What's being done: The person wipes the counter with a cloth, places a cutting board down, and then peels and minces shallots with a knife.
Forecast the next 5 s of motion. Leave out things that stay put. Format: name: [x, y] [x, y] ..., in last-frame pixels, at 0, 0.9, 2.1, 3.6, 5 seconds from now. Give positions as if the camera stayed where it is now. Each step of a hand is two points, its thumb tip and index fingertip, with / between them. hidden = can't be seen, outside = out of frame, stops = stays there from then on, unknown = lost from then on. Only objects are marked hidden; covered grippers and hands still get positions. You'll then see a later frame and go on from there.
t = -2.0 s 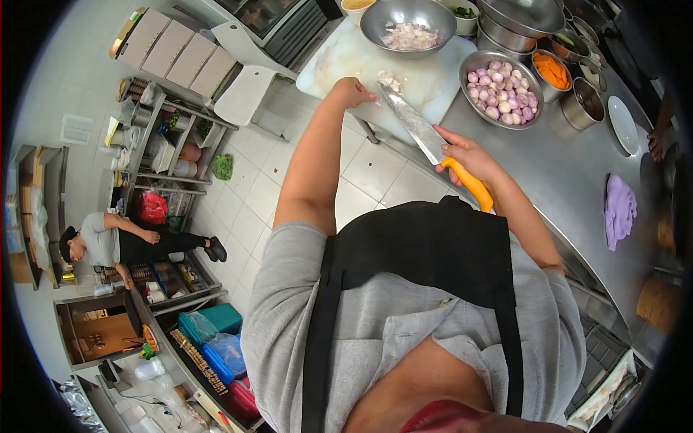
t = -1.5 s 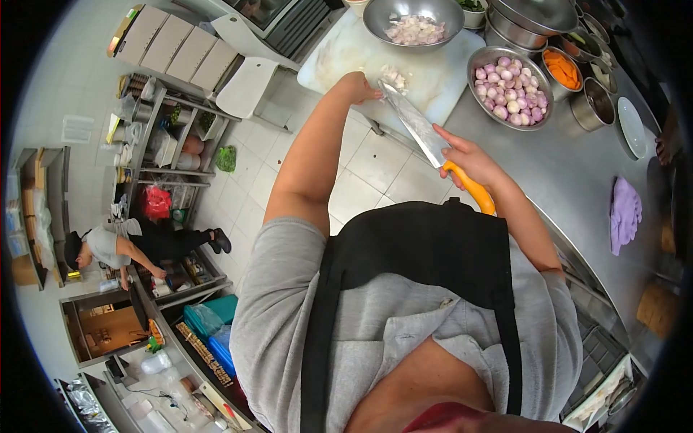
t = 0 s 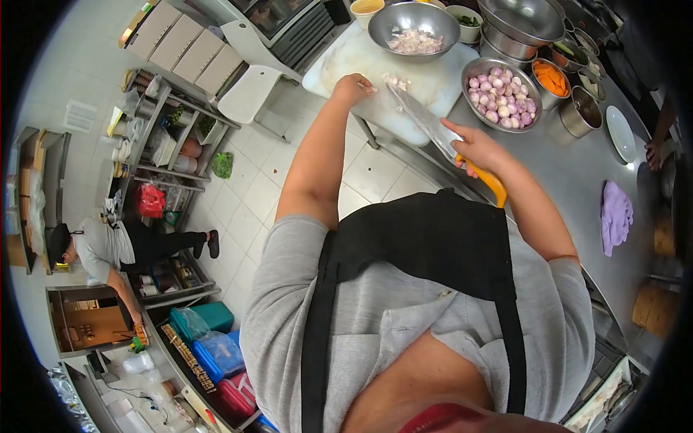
yellow-handled chef's knife: [449, 143] [428, 138] [431, 137] [439, 124] [435, 115]
pile of chopped shallot: [397, 83] [397, 83] [397, 83] [396, 93] [384, 87]
left hand: [377, 90]/[366, 84] [375, 93]/[356, 87] [374, 91]/[355, 85] [374, 79]/[369, 73] [398, 112]/[412, 96]
right hand: [455, 143]/[442, 119] [431, 135]/[423, 116] [435, 133]/[426, 116] [453, 137]/[438, 112] [447, 134]/[435, 108]

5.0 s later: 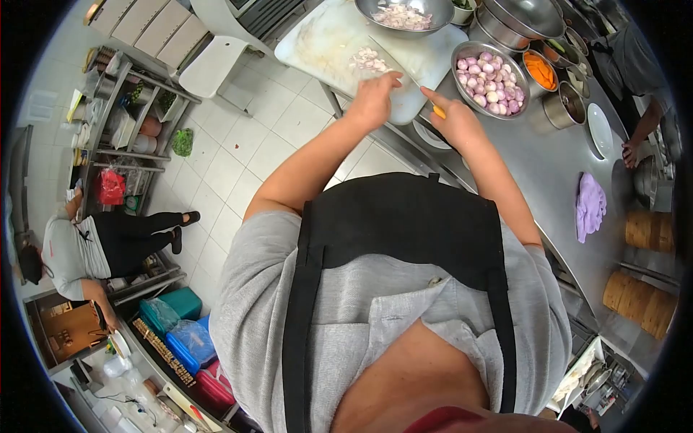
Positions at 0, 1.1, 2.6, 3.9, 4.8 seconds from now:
yellow-handled chef's knife: [423, 94] [408, 109] [367, 107] [557, 156] [499, 113]
left hand: [382, 88]/[399, 72] [349, 30]/[342, 26] [384, 52]/[360, 36] [481, 17]/[478, 4] [428, 29]/[419, 21]
right hand: [435, 115]/[424, 86] [424, 135]/[418, 107] [369, 112]/[375, 90] [557, 173]/[563, 150] [502, 127]/[499, 105]

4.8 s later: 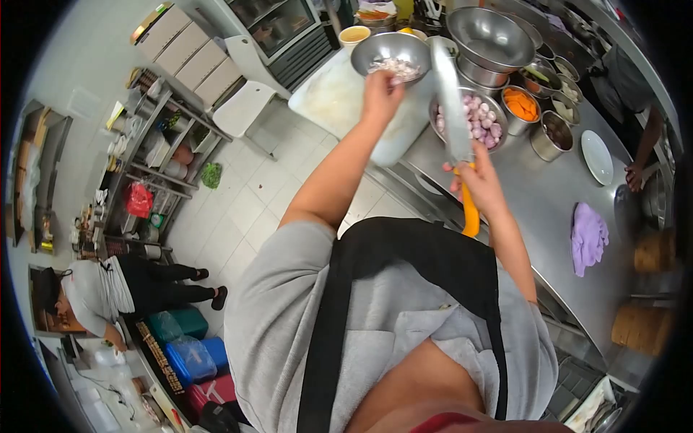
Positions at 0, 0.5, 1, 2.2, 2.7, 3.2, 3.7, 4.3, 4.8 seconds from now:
yellow-handled chef's knife: [460, 146] [397, 154] [395, 158] [401, 152] [394, 143] [400, 152] [400, 153] [395, 146] [401, 154]
left hand: [401, 80]/[394, 73] [358, 117]/[348, 114] [357, 118]/[349, 112] stops
right hand: [462, 158]/[462, 139] [408, 163]/[399, 134] [405, 171]/[393, 140] [413, 169]/[397, 140] [403, 155]/[386, 128] [413, 168]/[393, 139] stops

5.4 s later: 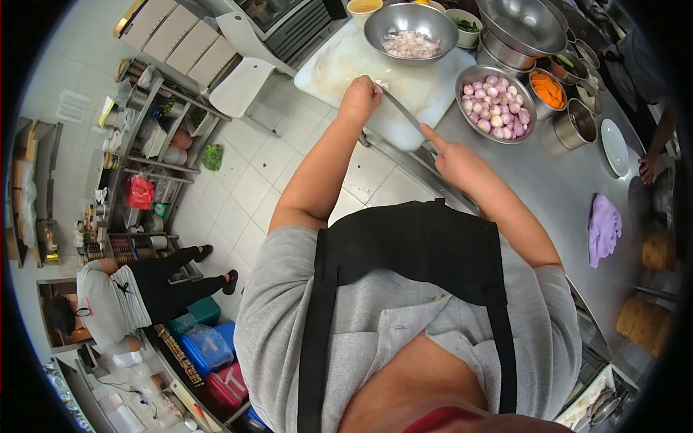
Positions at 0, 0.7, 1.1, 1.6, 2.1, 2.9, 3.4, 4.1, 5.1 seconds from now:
yellow-handled chef's knife: [431, 140] [436, 131] [426, 141] [425, 141] [423, 138] [421, 136] [421, 134] [415, 132] [423, 139]
right hand: [445, 156]/[425, 120] [452, 151]/[438, 116] [440, 158]/[422, 123] [435, 154]/[416, 119] [435, 159]/[419, 122] [435, 157]/[419, 121] [436, 156]/[418, 120] [431, 147]/[408, 114] [434, 154]/[419, 119]

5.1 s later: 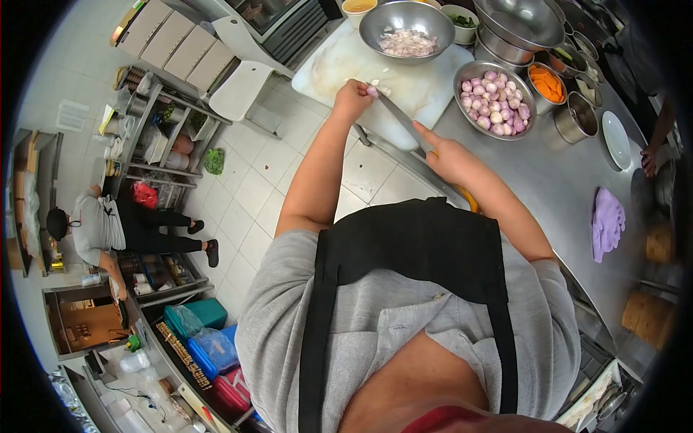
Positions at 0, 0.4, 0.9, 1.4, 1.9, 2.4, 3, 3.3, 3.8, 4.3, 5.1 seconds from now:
yellow-handled chef's knife: [422, 139] [418, 141] [418, 139] [417, 139] [417, 140] [417, 139] [417, 139] [411, 134] [417, 137] [414, 134] [409, 133]
right hand: [433, 153]/[417, 118] [431, 155]/[414, 121] [431, 156]/[416, 121] [430, 158]/[416, 123] [429, 156]/[414, 123] [432, 156]/[416, 122] [431, 157]/[416, 122] [423, 146]/[406, 112] [429, 150]/[411, 116] [428, 150]/[411, 115] [416, 141]/[401, 105]

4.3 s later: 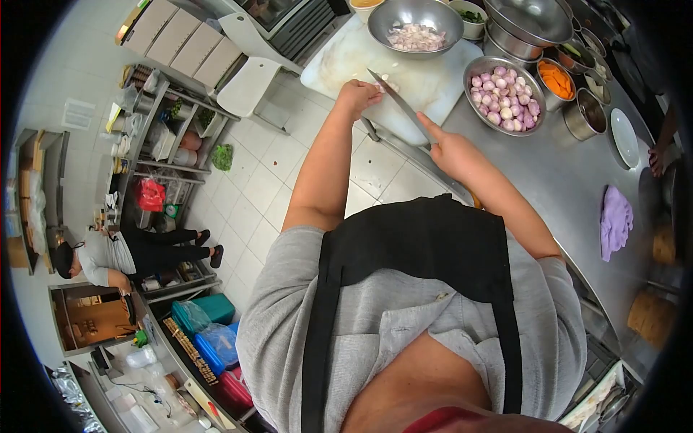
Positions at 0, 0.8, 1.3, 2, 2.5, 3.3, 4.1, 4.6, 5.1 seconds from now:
yellow-handled chef's knife: [424, 129] [420, 128] [429, 136] [427, 136] [426, 134] [413, 124] [439, 138] [449, 161] [445, 160]
left hand: [378, 83]/[375, 85] [379, 84]/[376, 85] [379, 84]/[375, 85] [378, 84]/[374, 85] [379, 85]/[375, 85] [380, 84]/[377, 85] [388, 86]/[379, 82] [385, 93]/[377, 89] [389, 95]/[373, 92]
right hand: [439, 145]/[422, 110] [427, 136]/[411, 100] [440, 149]/[424, 115] [439, 151]/[423, 115] [438, 148]/[422, 113] [420, 134]/[407, 102] [447, 146]/[435, 114] [457, 164]/[445, 140] [453, 161]/[443, 138]

